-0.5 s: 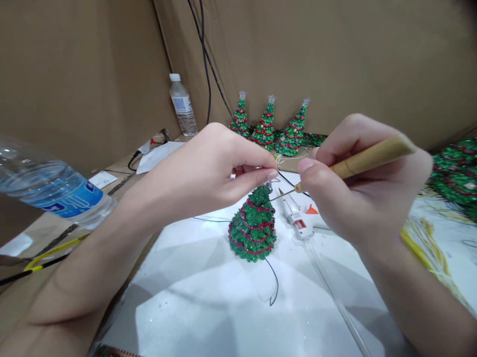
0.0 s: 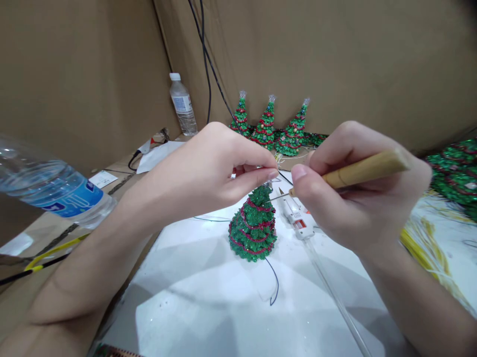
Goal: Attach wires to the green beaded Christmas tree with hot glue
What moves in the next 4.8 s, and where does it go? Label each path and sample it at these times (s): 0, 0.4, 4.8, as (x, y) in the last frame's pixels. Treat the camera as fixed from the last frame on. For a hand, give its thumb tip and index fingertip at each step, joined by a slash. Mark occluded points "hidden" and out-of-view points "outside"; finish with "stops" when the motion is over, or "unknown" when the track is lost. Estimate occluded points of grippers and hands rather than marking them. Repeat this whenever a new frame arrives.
wooden-handled awl: (339, 178) (339, 194) (330, 224)
left hand: (273, 173)/(268, 186) (272, 172)/(258, 190) (273, 174)/(264, 186)
right hand: (294, 169)/(331, 200) (290, 182)/(325, 213) (301, 227)/(303, 241)

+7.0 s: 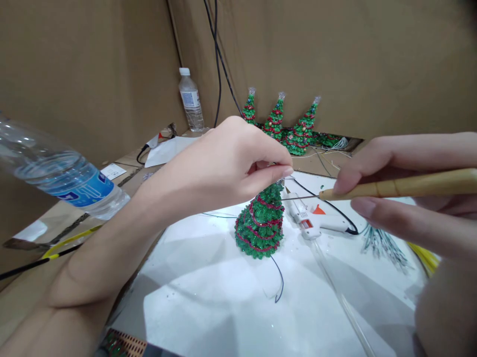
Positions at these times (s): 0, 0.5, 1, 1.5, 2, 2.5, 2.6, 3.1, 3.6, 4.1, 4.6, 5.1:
wooden-handled awl: (365, 189) (352, 192) (343, 193) (343, 196) (343, 198) (335, 197) (333, 198) (329, 191) (322, 191) (319, 191) (316, 195) (311, 196)

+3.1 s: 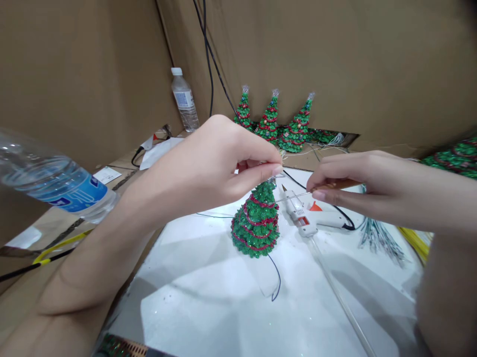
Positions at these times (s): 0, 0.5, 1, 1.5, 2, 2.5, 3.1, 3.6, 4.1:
wooden-handled awl: (320, 188) (314, 189) (311, 189) (308, 193) (304, 194) (306, 193) stops
right hand: (313, 196)/(318, 204) (306, 198)/(308, 208) (299, 203)/(304, 205) (302, 201)/(310, 210) (293, 201)/(296, 211) (295, 201)/(300, 209) (295, 202)/(298, 206) (291, 203)/(301, 204) (291, 205)/(297, 212)

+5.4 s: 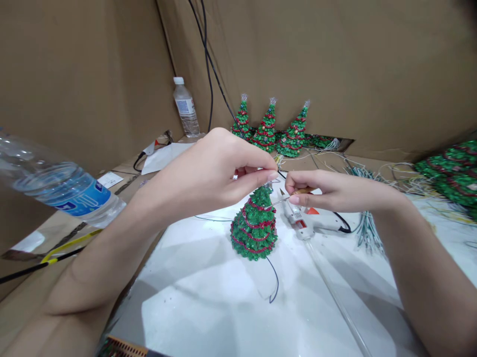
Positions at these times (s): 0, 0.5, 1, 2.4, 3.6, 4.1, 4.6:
wooden-handled awl: (300, 192) (299, 192) (298, 197) (295, 210) (297, 213) (297, 202) (299, 198)
right hand: (290, 202)/(299, 201) (286, 198)/(300, 205) (289, 209)/(299, 202) (291, 215)/(297, 230) (290, 231)/(300, 213) (288, 208)/(303, 214) (292, 207)/(298, 209)

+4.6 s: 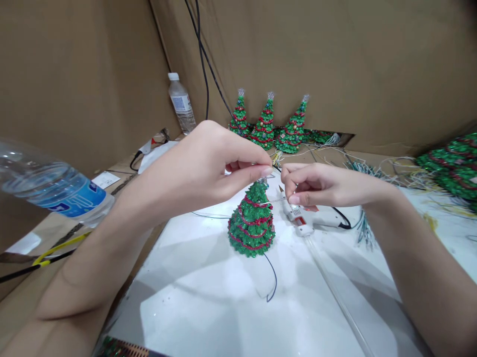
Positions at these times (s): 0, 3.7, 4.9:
wooden-handled awl: (297, 195) (311, 186) (339, 183)
left hand: (267, 171)/(257, 180) (269, 166)/(259, 176) (259, 158)/(271, 177)
right hand: (289, 204)/(295, 206) (303, 195)/(286, 201) (314, 185)/(286, 195)

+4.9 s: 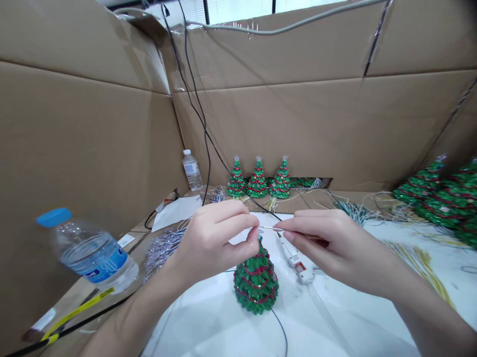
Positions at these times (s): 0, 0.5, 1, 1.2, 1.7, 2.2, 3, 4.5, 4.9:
wooden-handled awl: (302, 235) (292, 231) (320, 198) (324, 198) (313, 224) (320, 265) (298, 262) (361, 301) (362, 303)
left hand: (252, 224)/(260, 236) (247, 228)/(256, 239) (228, 225)/(229, 238) (229, 205)/(229, 214) (223, 207)/(223, 213) (248, 218)/(240, 232) (257, 226)/(236, 239) stops
right hand: (288, 238)/(273, 245) (295, 232)/(281, 232) (317, 213)/(310, 215) (331, 200)/(316, 200) (314, 229)/(302, 225) (321, 272)/(314, 267) (288, 261)/(290, 264) (357, 295)/(348, 301) (372, 316)/(353, 305)

